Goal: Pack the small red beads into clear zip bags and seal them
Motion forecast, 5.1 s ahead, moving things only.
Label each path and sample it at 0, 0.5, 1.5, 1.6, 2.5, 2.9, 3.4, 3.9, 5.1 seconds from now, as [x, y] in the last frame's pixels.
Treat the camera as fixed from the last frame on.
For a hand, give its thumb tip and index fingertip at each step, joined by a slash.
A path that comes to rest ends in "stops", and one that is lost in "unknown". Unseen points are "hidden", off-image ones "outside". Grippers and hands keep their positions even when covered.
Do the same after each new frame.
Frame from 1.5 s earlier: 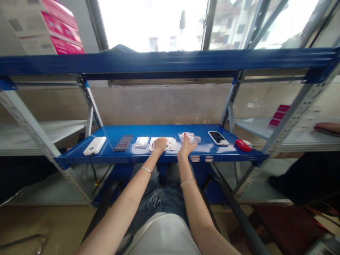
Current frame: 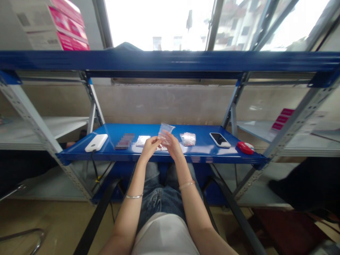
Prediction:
clear zip bag: [166, 132] [164, 135] [166, 136] [166, 136] [160, 140] [157, 142] [163, 131] stops
left hand: [164, 140]/[163, 143] [160, 142]/[159, 146] [161, 143]/[159, 148] [161, 143]/[159, 148] [157, 138]/[156, 137] [153, 135]/[153, 136] [158, 139]/[157, 141] [156, 138]/[156, 139] [160, 139]/[160, 140]
right hand: [168, 133]/[163, 131] [177, 132]/[175, 131] [175, 134]/[174, 136] [175, 134]/[175, 136] [162, 148]/[162, 141] [164, 148]/[162, 144] [169, 140]/[168, 140] stops

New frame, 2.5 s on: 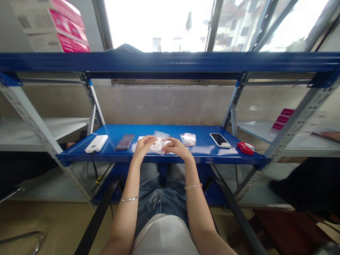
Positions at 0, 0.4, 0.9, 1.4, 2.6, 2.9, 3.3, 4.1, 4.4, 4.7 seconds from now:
clear zip bag: [160, 141] [157, 143] [163, 132] [161, 130] [163, 131] [163, 130] [163, 130] [165, 130] [167, 128] [163, 126]
left hand: [157, 139]/[156, 138] [153, 136]/[153, 137] [158, 140]/[157, 141] [156, 139]/[156, 140] [160, 140]/[160, 140] [162, 141]/[161, 142] [161, 141]/[161, 142] [164, 141]/[163, 142] [161, 138]/[161, 140] [159, 136]/[159, 138]
right hand: [162, 149]/[162, 142] [164, 149]/[162, 145] [169, 141]/[168, 141] [168, 141]/[167, 142] [169, 141]/[169, 142] [169, 140]/[169, 141] [169, 140]/[169, 141] [166, 141]/[166, 142] [167, 138]/[167, 139] [162, 137]/[161, 137]

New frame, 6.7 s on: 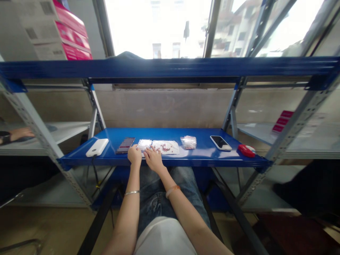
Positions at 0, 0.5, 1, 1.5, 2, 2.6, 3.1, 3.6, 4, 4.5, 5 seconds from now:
clear zip bag: [189, 141] [188, 142] [173, 140] [162, 141] [164, 144] [165, 145] [165, 148] [162, 149] [160, 147] [162, 145] [165, 144]
left hand: [137, 148]/[138, 145] [172, 148]/[174, 144] [169, 143]/[167, 138] [161, 138]/[160, 137] [163, 142]/[166, 138] [164, 141]/[163, 142] [166, 145]/[163, 148] [161, 143]/[161, 149] [157, 143]/[157, 146] [160, 146]/[162, 140] [159, 149]/[165, 140]
right hand: [145, 152]/[144, 151] [185, 147]/[186, 146] [182, 141]/[181, 140] [171, 137]/[175, 141] [166, 138]/[164, 143] [166, 140]/[165, 144] [165, 144]/[165, 147] [160, 139]/[162, 149] [163, 143]/[162, 147] [162, 142]/[163, 147] [163, 139]/[159, 143]

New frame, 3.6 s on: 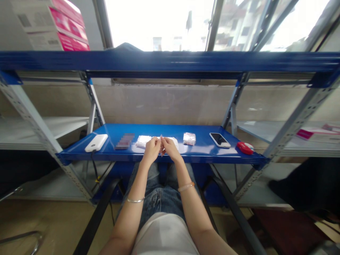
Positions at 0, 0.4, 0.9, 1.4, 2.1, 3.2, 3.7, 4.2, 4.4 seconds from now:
clear zip bag: [161, 145] [159, 143] [161, 141] [164, 140] [168, 138] [155, 137] [156, 137] [180, 129] [185, 130]
left hand: [161, 140]/[160, 145] [156, 139]/[156, 142] [160, 142]/[161, 136] [159, 145]/[164, 137] [155, 138]/[157, 136] unknown
right hand: [160, 135]/[162, 145] [162, 139]/[161, 143] [161, 138]/[162, 144] [162, 135]/[159, 139] [166, 136]/[164, 137] [150, 148]/[158, 137] [151, 147]/[159, 136] [172, 133]/[186, 129] [177, 133]/[190, 132]

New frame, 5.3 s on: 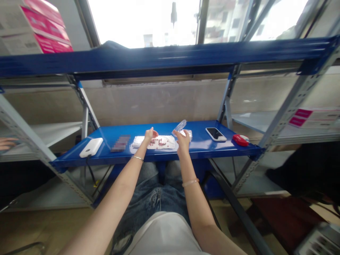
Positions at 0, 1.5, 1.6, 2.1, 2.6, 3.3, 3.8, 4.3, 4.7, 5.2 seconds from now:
clear zip bag: [180, 127] [155, 148] [155, 148] [154, 146] [155, 128] [156, 128] [157, 129] stops
left hand: [154, 125]/[157, 133] [151, 138]/[152, 139] [150, 137]/[150, 138] [150, 134]/[150, 133] [156, 138]/[157, 139] [155, 139]/[154, 141] [154, 139]/[154, 141] [158, 140]/[158, 142] stops
right hand: [174, 130]/[182, 129] [161, 148]/[161, 149] [160, 148]/[161, 149] [162, 147]/[162, 148] [162, 136]/[161, 137] [166, 136]/[166, 137] [166, 137]/[166, 138] [164, 139]/[165, 140] stops

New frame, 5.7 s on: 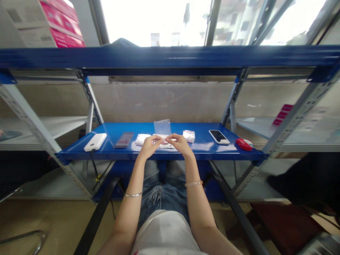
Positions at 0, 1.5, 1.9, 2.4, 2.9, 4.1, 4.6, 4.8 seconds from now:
clear zip bag: [163, 129] [165, 127] [163, 128] [150, 128] [144, 138] stops
clear zip bag: hidden hidden [189, 135] [189, 135] [189, 135] [187, 135] [186, 129] [170, 128]
left hand: [164, 140]/[163, 141] [162, 138]/[161, 139] [158, 136]/[157, 136] [145, 135]/[144, 133] [137, 142]/[139, 140] [163, 139]/[165, 137] [162, 138]/[163, 135] [163, 135]/[161, 131]
right hand: [166, 139]/[166, 140] [166, 138]/[166, 138] [165, 137]/[164, 138] [155, 136]/[155, 134] [145, 148]/[143, 147] [186, 141]/[185, 141] [185, 136]/[183, 136] [172, 135]/[172, 135]

